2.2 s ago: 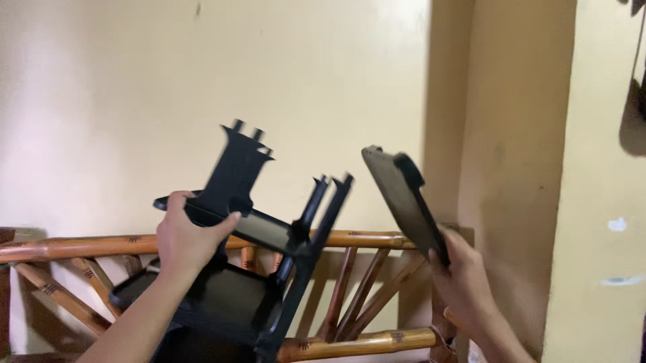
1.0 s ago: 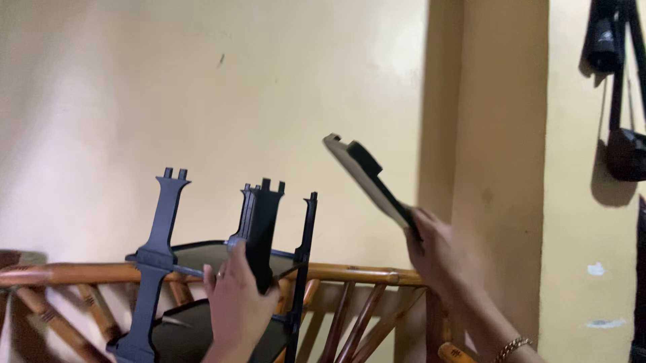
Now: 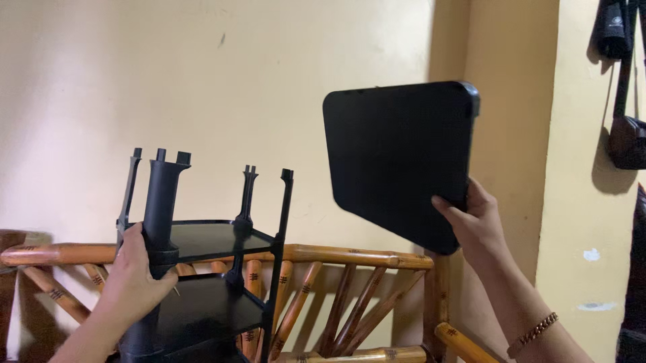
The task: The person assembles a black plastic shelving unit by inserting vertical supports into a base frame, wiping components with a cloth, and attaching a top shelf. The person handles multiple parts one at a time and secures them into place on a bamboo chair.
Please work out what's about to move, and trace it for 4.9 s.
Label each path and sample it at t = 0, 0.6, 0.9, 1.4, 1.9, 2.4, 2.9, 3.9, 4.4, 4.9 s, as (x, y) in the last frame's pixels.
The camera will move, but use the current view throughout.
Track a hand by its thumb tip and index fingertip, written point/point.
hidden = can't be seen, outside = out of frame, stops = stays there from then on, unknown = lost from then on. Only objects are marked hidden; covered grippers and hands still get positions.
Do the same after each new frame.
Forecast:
black plastic shelving unit: (197, 297) (215, 301) (228, 295) (229, 292) (230, 293) (226, 298) (220, 294) (221, 296) (223, 283) (221, 293)
black plastic top shelf panel: (399, 161) (355, 160) (299, 127) (258, 145) (244, 158) (245, 153) (239, 158) (240, 161) (242, 157) (247, 164)
left hand: (173, 273)/(142, 228) (188, 274)/(156, 230) (190, 280)/(148, 232) (197, 277)/(169, 226) (197, 277)/(172, 228) (209, 254)/(160, 167) (188, 167)/(176, 144) (184, 180)/(175, 149) (176, 168)/(179, 138) (181, 174)/(183, 144)
right hand: (435, 201)/(440, 179) (396, 188)/(385, 171) (342, 152)/(334, 139) (295, 160)/(283, 152) (287, 163)/(271, 159) (289, 163)/(260, 159) (292, 175)/(340, 127) (298, 195)/(309, 160) (302, 191)/(309, 155) (311, 193)/(313, 169)

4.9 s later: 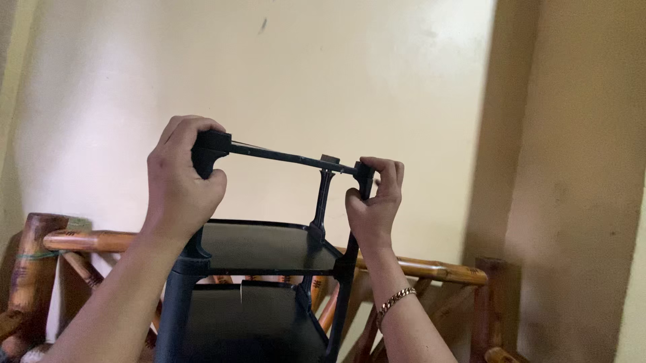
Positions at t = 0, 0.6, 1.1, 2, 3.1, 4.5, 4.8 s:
black plastic shelving unit: (252, 308) (290, 345) (212, 344) outside outside outside outside
black plastic top shelf panel: (286, 157) (368, 162) (409, 295) outside outside outside outside
left hand: (211, 167)/(215, 131) (321, 305)/(250, 246) outside/(325, 355) outside outside outside outside
right hand: (357, 193)/(362, 165) (446, 227)/(469, 206) (487, 335)/(482, 322) outside outside outside outside

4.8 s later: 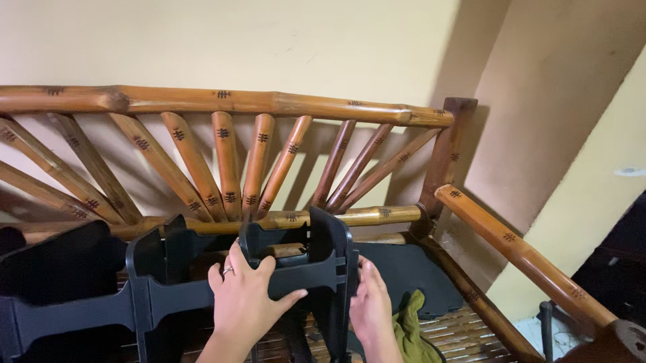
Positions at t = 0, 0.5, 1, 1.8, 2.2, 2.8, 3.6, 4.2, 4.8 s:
black plastic shelving unit: (136, 297) (136, 301) (140, 298) (138, 299) (142, 298) (137, 299) (124, 313) (123, 297) (112, 325)
black plastic top shelf panel: (335, 280) (334, 281) (328, 284) (322, 283) (315, 262) (310, 266) (319, 278) (317, 265) (320, 291)
left hand: (301, 296)/(270, 265) (295, 293)/(269, 267) (294, 294)/(270, 270) (288, 292)/(265, 251) (279, 314)/(239, 245) (266, 320)/(235, 251) (259, 276)/(251, 253) (240, 309)/(233, 252) (244, 356)/(207, 310)
right hand: (365, 266)/(353, 257) (357, 268)/(354, 261) (351, 269)/(349, 265) (344, 271)/(337, 261) (313, 304)/(334, 267) (313, 304)/(333, 283) (325, 290)/(329, 265) (324, 297)/(323, 276) (334, 299)/(338, 258)

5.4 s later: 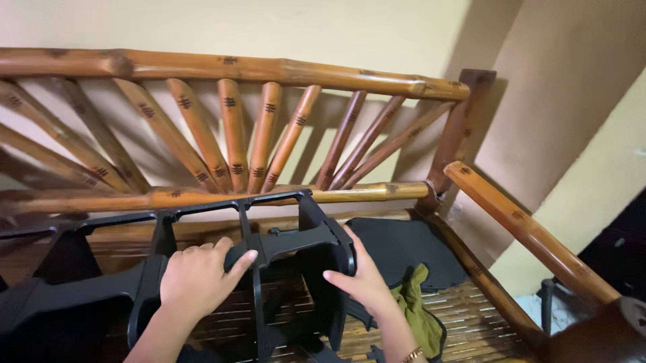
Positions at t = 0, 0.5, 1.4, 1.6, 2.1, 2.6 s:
black plastic shelving unit: (141, 287) (149, 281) (167, 288) (160, 292) (123, 307) (109, 298)
black plastic top shelf panel: (325, 264) (329, 261) (359, 277) (361, 279) (359, 271) (353, 267)
left hand: (253, 257)/(224, 253) (254, 249)/(231, 259) (274, 290)/(250, 291) (276, 291)/(255, 286) (78, 241)/(76, 225) (188, 270)/(162, 262)
right hand: (332, 273)/(348, 228) (332, 271)/(345, 237) (383, 241)/(377, 229) (350, 265)/(351, 243) (375, 251)/(369, 242) (355, 242)/(367, 236)

